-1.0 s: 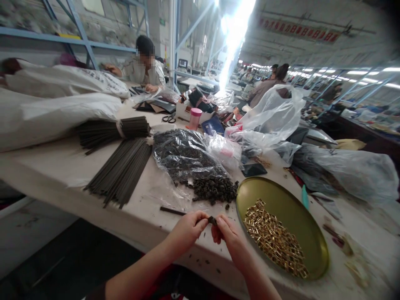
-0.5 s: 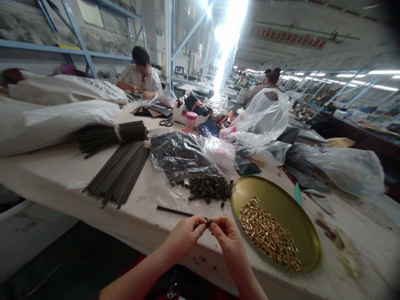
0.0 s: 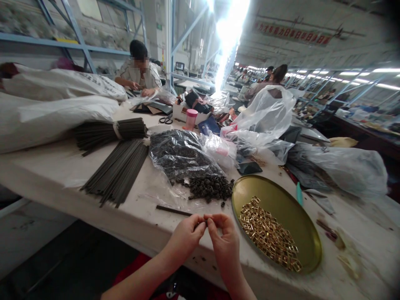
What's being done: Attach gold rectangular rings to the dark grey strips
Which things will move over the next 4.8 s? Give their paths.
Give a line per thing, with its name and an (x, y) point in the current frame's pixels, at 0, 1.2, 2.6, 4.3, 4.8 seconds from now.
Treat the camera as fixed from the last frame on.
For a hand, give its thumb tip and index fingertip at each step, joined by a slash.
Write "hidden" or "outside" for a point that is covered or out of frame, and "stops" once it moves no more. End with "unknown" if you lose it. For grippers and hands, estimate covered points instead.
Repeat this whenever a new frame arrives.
dark grey strip with gold ring: (205, 223) (197, 237) (198, 257) hidden (189, 207)
left hand: (206, 222)/(210, 225) (195, 240)/(204, 229) (191, 260)/(202, 246) (152, 180)/(150, 178) (139, 173)/(137, 171)
right hand: (209, 221)/(211, 219) (199, 235)/(199, 234) (202, 252)/(202, 258) unknown

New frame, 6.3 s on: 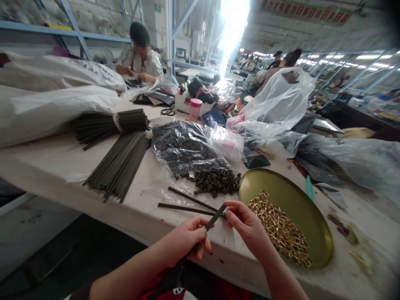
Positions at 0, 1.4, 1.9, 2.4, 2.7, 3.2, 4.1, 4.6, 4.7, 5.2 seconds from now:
dark grey strip: (206, 227) hidden hidden (220, 243) (220, 248) (219, 245) (212, 240) (208, 238) (208, 239) (207, 232)

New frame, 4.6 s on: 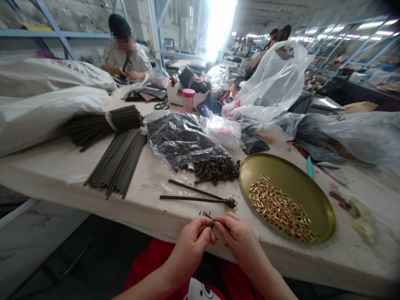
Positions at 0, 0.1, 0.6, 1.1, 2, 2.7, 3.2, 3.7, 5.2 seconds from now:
dark grey strip: (209, 223) (210, 224) (208, 217) (211, 220) (212, 222) (212, 230) (213, 236) (211, 234) (215, 233)
small black loop: hidden hidden hidden hidden hidden hidden hidden (223, 228) (230, 223)
left hand: (211, 229)/(216, 231) (210, 228)/(214, 231) (208, 221)/(211, 224) (211, 224)/(215, 225) (206, 229)/(214, 225) (210, 235)/(212, 235) (216, 244)/(216, 250) (212, 245)/(216, 243) (214, 241)/(216, 247)
right hand: (217, 222)/(213, 230) (216, 222)/(212, 229) (214, 217)/(210, 222) (225, 218)/(223, 227) (227, 220)/(224, 219) (229, 227)/(226, 225) (232, 229)/(233, 232) (227, 225)/(221, 220) (222, 226)/(219, 223)

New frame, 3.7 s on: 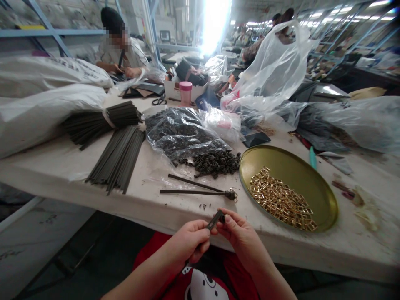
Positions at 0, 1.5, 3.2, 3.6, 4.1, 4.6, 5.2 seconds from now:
dark grey strip: (211, 225) (214, 224) hidden (208, 208) (208, 203) (207, 205) (206, 209)
small black loop: (222, 218) (229, 214) hidden hidden hidden hidden hidden
right hand: (226, 216)/(220, 211) (221, 217)/(218, 214) (256, 176)/(254, 182) (216, 216)/(217, 220) (217, 208)/(216, 213) (212, 216)/(213, 214) (213, 217)/(211, 211)

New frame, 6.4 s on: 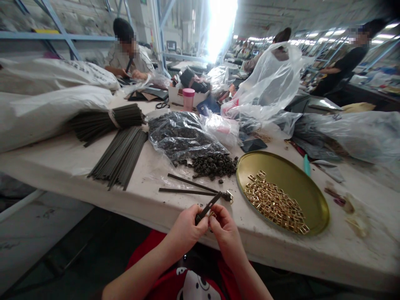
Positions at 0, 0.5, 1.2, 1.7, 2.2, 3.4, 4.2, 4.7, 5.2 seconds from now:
dark grey strip: (205, 210) (204, 208) (204, 210) (205, 214) (201, 216) (202, 228) (209, 229) (208, 242) (208, 242)
gold rectangular ring: (211, 213) (210, 211) (209, 211) (219, 210) (215, 212) (204, 227) (202, 231) (208, 242) (208, 240)
left hand: (208, 217)/(207, 219) (207, 215)/(206, 218) (209, 215)/(207, 221) (198, 219)/(196, 232) (195, 221)/(195, 232) (204, 226)/(197, 235) (206, 232)/(200, 237) (207, 244)/(205, 248) (207, 244)/(206, 249)
right hand: (208, 216)/(208, 208) (210, 213)/(210, 208) (211, 214)/(210, 209) (220, 211)/(220, 205) (215, 213)/(216, 208) (212, 236)/(206, 231) (213, 234)/(206, 230) (211, 247)/(212, 245) (210, 247)/(215, 246)

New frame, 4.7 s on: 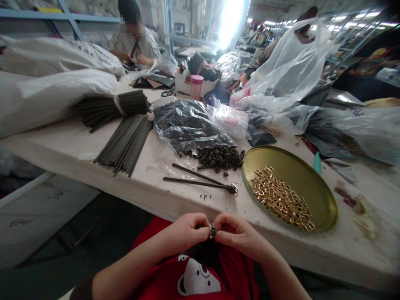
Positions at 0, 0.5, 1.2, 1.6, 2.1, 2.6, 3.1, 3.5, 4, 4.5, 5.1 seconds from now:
dark grey strip: (212, 231) (211, 231) (206, 220) (203, 218) (208, 217) (202, 205) (205, 192) (207, 196) (207, 204) (204, 211) (202, 211)
gold rectangular ring: (211, 231) (212, 229) (211, 220) (208, 214) (215, 219) (212, 206) (211, 206) (210, 206) (209, 205) hidden hidden
small black loop: (226, 174) (226, 174) (226, 174) (226, 174) (226, 174) (226, 174) (222, 174) (211, 195) hidden hidden hidden
left hand: (211, 233)/(208, 236) (211, 233)/(209, 238) (206, 223)/(206, 228) (206, 226)/(212, 220) (208, 219)/(207, 223) (213, 207)/(212, 211) (208, 191)/(208, 196) (209, 198)/(212, 199) (205, 208)/(211, 194) (204, 207)/(204, 188) (208, 212)/(203, 189)
right hand: (215, 236)/(216, 234) (214, 235)/(219, 236) (212, 221)/(214, 216) (213, 228)/(207, 216) (217, 215)/(214, 222) (220, 190)/(219, 197) (222, 176)/(224, 180) (212, 196)/(212, 196) (217, 200)/(217, 194) (208, 205)/(200, 194) (216, 205)/(210, 196)

